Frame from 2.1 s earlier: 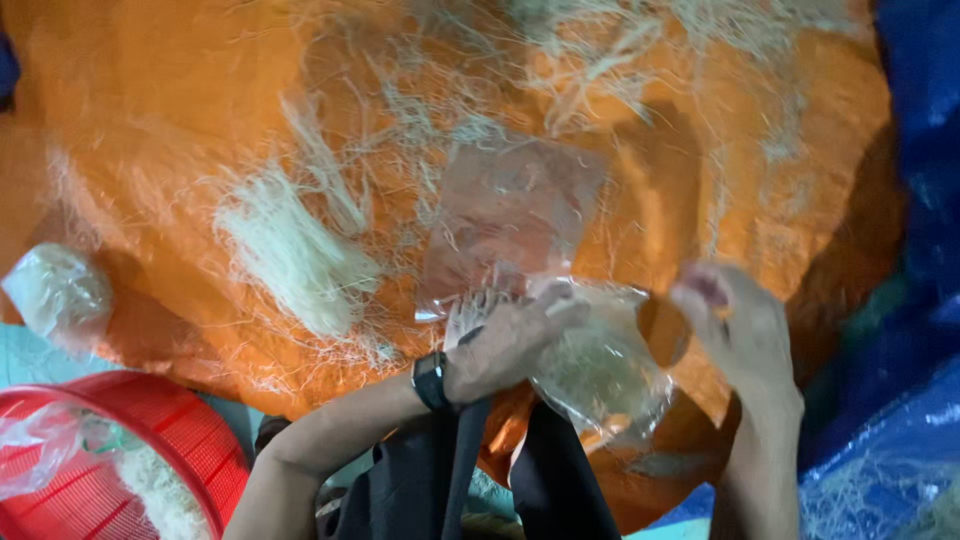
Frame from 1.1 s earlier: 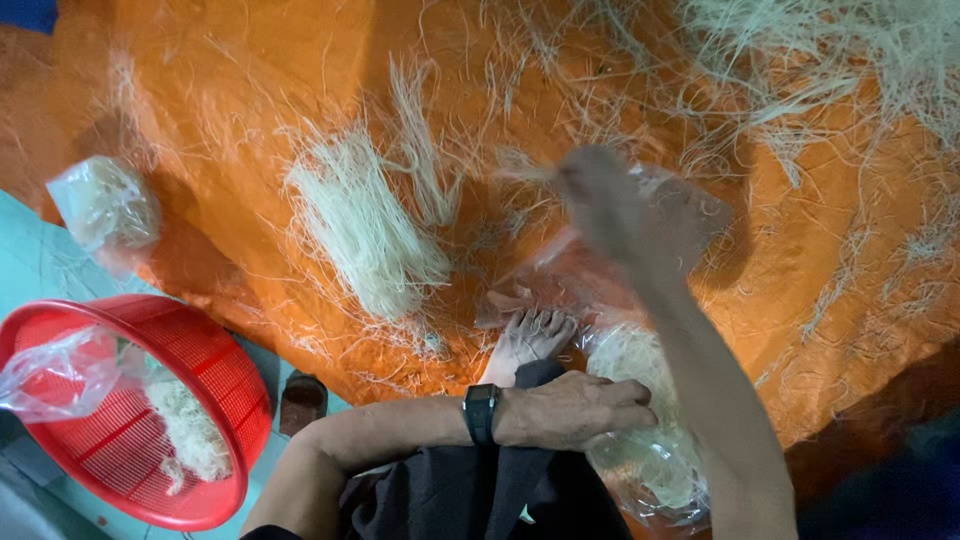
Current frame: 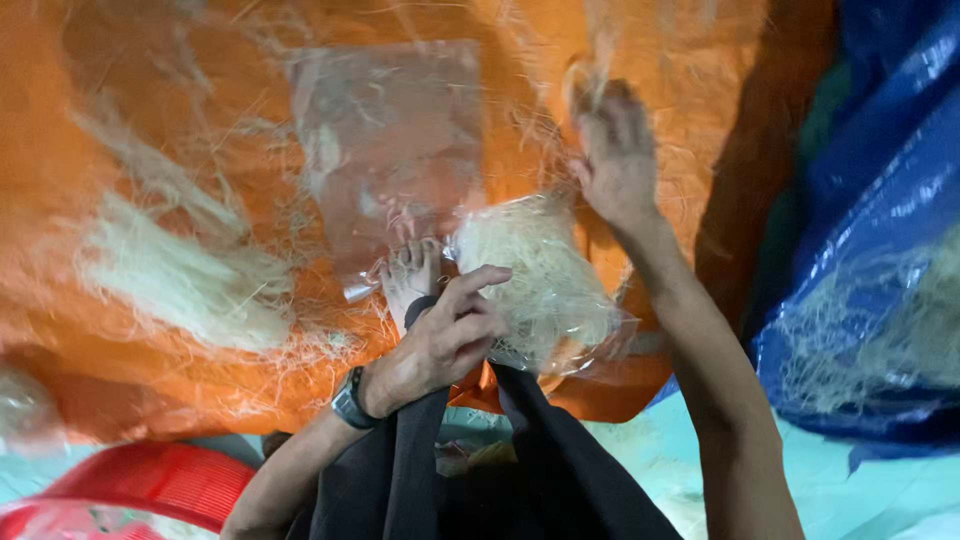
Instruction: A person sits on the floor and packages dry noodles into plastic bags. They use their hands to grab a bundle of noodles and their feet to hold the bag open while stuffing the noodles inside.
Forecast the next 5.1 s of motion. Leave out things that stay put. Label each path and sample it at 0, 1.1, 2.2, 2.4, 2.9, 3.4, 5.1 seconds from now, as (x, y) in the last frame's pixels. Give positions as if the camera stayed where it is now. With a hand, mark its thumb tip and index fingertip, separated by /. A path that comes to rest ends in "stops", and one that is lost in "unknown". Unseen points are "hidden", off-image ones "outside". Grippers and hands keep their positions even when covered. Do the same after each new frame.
clear plastic bag filled with noodles: (537, 285) (560, 268) (575, 272) (574, 274) (585, 275) (572, 291) (572, 291)
small tangled clump of dry noodles: (822, 337) (822, 337) (817, 331) (785, 322) (774, 240) (645, 237) (716, 197)
left hand: (496, 338)/(511, 335) (527, 309)/(538, 250) (529, 309)/(536, 245) (528, 304)/(534, 245) (524, 329)/(547, 317) (623, 261)/(644, 195) (601, 316)/(595, 324)
right hand: (569, 171)/(584, 113) (629, 311)/(638, 311) (783, 369)/(798, 368) (764, 357)/(743, 353) (716, 299)/(708, 289) (687, 285)/(710, 201) (714, 183)/(713, 175)

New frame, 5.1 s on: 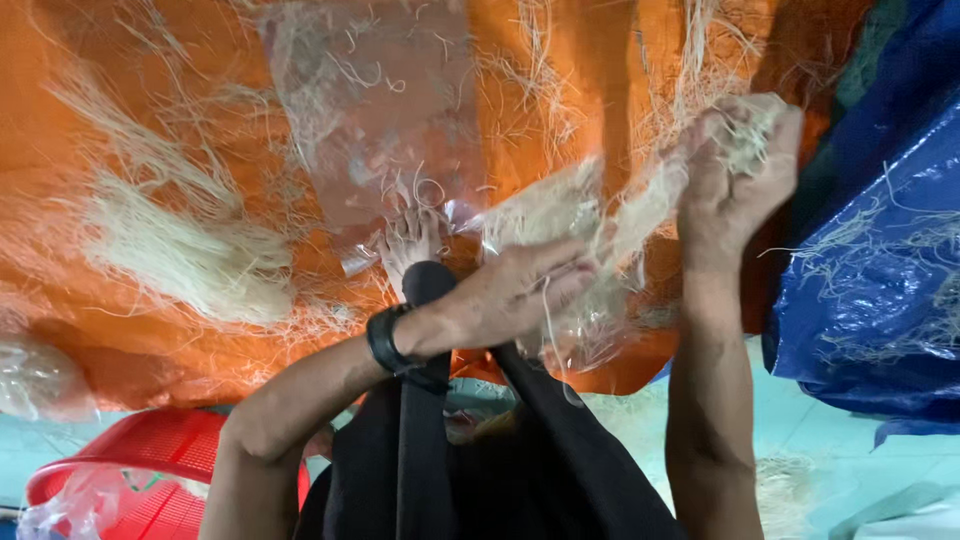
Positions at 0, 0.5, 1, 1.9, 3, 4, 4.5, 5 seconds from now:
clear plastic bag filled with noodles: (555, 247) (555, 247) (555, 247) (555, 209) (500, 194) (539, 209) (554, 221) (538, 294)
small tangled clump of dry noodles: (727, 147) (736, 236) (779, 270) (580, 297) hidden hidden hidden hidden
left hand: (589, 287)/(585, 295) (631, 302)/(625, 206) (614, 386)/(631, 379) (474, 229)/(535, 176) (453, 247)/(511, 212) (500, 253)/(522, 247) (512, 309)/(525, 270) (443, 299)/(444, 287)
right hand: (726, 131)/(727, 123) (705, 214)/(733, 210) (780, 260)/(790, 262) (624, 284)/(596, 273) (560, 238)/(539, 191) (566, 246)/(558, 226) (623, 280)/(619, 261) (584, 415)/(568, 394)

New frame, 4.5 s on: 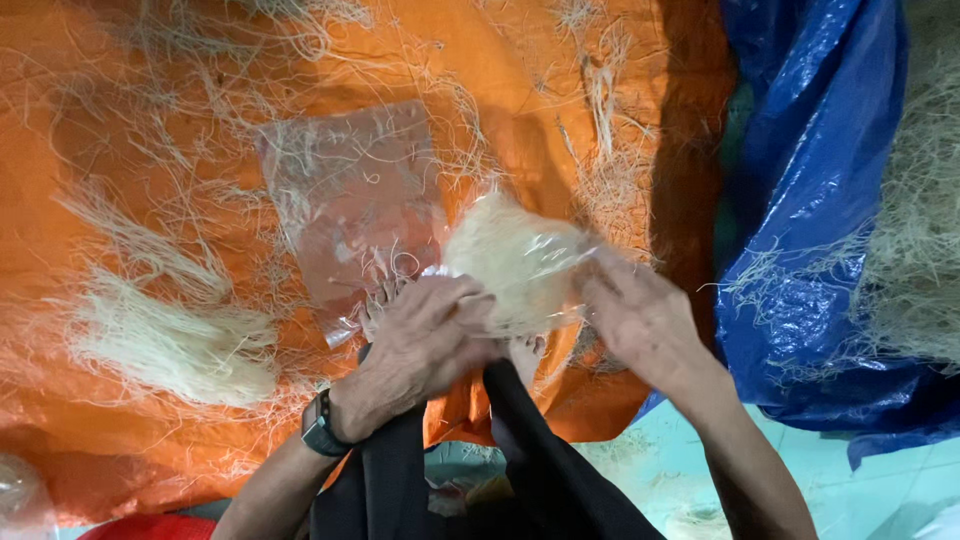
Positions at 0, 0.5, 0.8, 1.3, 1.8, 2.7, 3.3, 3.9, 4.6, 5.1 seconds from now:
clear plastic bag filled with noodles: (513, 267) (479, 306) (524, 370) hidden hidden hidden hidden hidden hidden hidden
empty clear plastic bag: (357, 210) (357, 210) (357, 210) (357, 210) (357, 210) (361, 196) (349, 174) (332, 171) (352, 184) (353, 179)
left hand: (486, 348)/(495, 313) (425, 344)/(426, 332) (376, 280)/(375, 265) (401, 291)/(409, 277) (410, 307)/(405, 288) (380, 296)/(380, 273) (362, 252)/(357, 233) (381, 285)/(379, 276) (383, 286)/(377, 280) (396, 288)/(384, 283)
right hand: (577, 314)/(571, 298) (557, 431)/(542, 416) (643, 385)/(623, 377) outside (487, 299)/(479, 295) (429, 332)/(410, 311) (407, 276)/(399, 255) (383, 282)/(367, 252) (397, 283)/(403, 276) (401, 284)/(409, 281)

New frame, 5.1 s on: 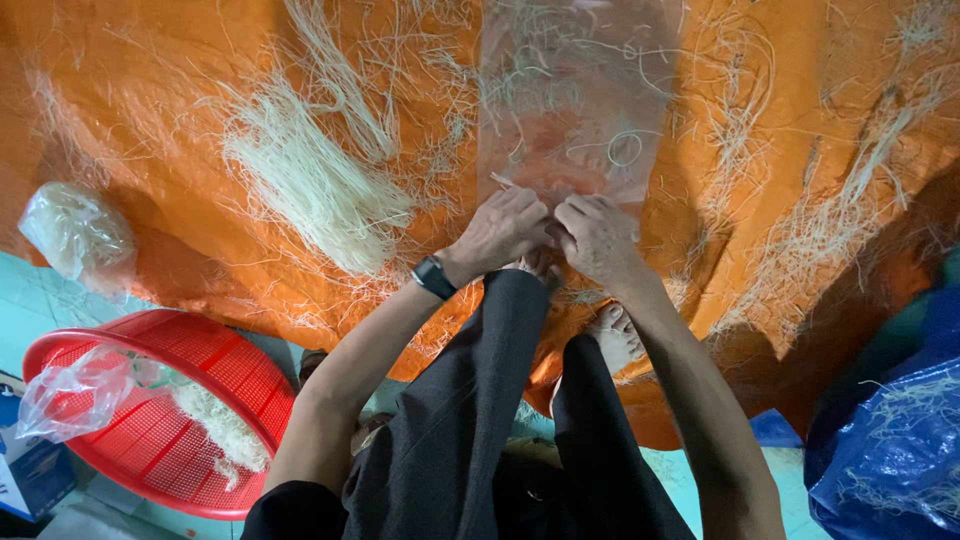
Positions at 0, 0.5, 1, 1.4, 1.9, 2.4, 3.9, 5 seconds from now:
empty clear plastic bag: (574, 108) (570, 116) (576, 125) (577, 121) (589, 119) (574, 128) (565, 144) (565, 144)
thin wisp of dry noodles: (342, 83) (342, 83) (342, 83) (342, 83) (342, 83) (342, 83) (345, 90) (298, 96)
left hand: (552, 237)/(542, 227) (544, 235)/(542, 230) (551, 243)/(550, 226) (548, 231)/(546, 225) (516, 249)/(536, 220) (523, 255)/(514, 218) (350, 238)/(312, 216) (350, 250)/(286, 237)
right hand: (554, 234)/(565, 236) (553, 227)/(569, 235) (553, 240)/(564, 239) (552, 236)/(562, 238) (553, 232)/(565, 237) (600, 252)/(611, 253) (409, 149)/(410, 137) (329, 227)/(350, 213)

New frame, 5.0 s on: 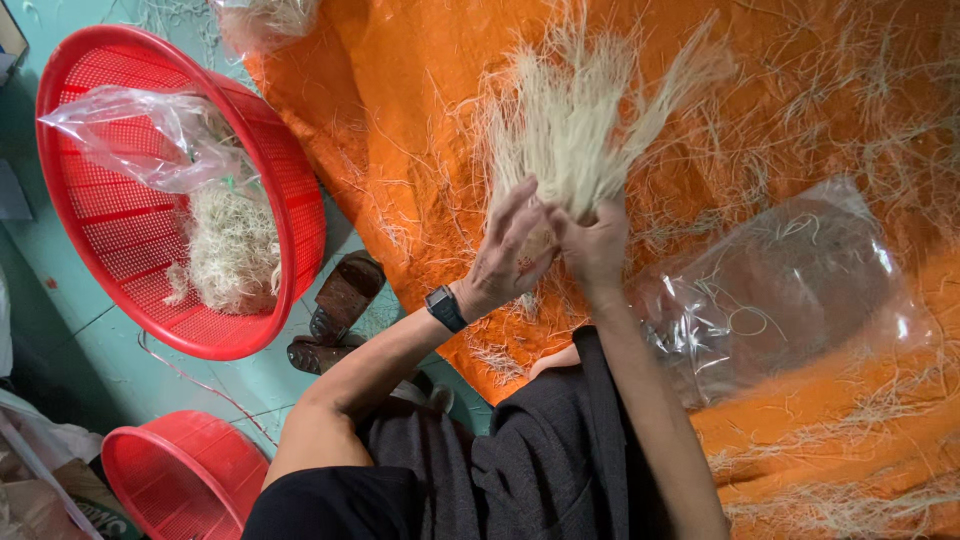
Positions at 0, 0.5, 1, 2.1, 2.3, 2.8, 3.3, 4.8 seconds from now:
bundle of long straight dry noodles: (570, 135) (798, 138) outside (854, 520) (837, 493) (839, 497) (838, 459) (845, 481)
left hand: (554, 249)/(544, 210) (555, 245)/(574, 219) (725, 419)/(751, 419) (745, 467)/(763, 476) (751, 512)/(774, 519) (750, 499)/(776, 520) (745, 500)/(765, 526) (712, 493)/(755, 490)
right hand: (552, 214)/(568, 213) (783, 255)/(829, 214) outside/(802, 529) (758, 519)/(762, 513) (742, 512)/(750, 503) outside outside (777, 502)/(757, 496)

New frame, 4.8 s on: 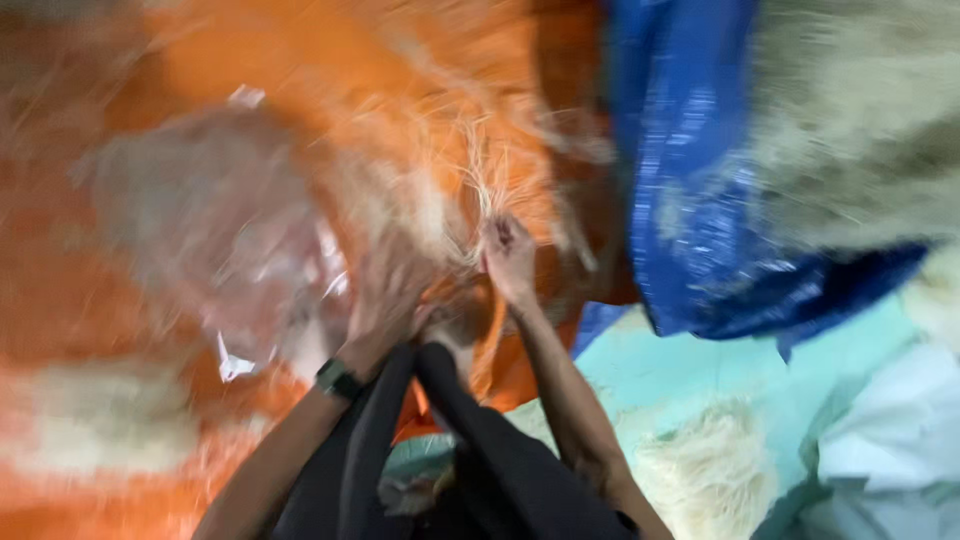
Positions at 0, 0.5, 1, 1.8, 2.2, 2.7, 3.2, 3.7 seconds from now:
bundle of long straight dry noodles: (405, 202) (438, 204) stops
large tangled handful of dry noodles: hidden (924, 198) (907, 197) outside outside outside (917, 231) (768, 265)
left hand: (448, 301)/(442, 265) (432, 307)/(439, 281) (239, 327)/(246, 299) (511, 323)/(530, 312) (434, 306)/(456, 293) (449, 302)/(469, 288) (458, 295)/(481, 287) (659, 337)/(734, 306)
right hand: (488, 224)/(484, 238) (785, 231)/(855, 239) (918, 225)/(931, 206) outside outside outside (568, 306)/(551, 302) (715, 314)/(717, 312)

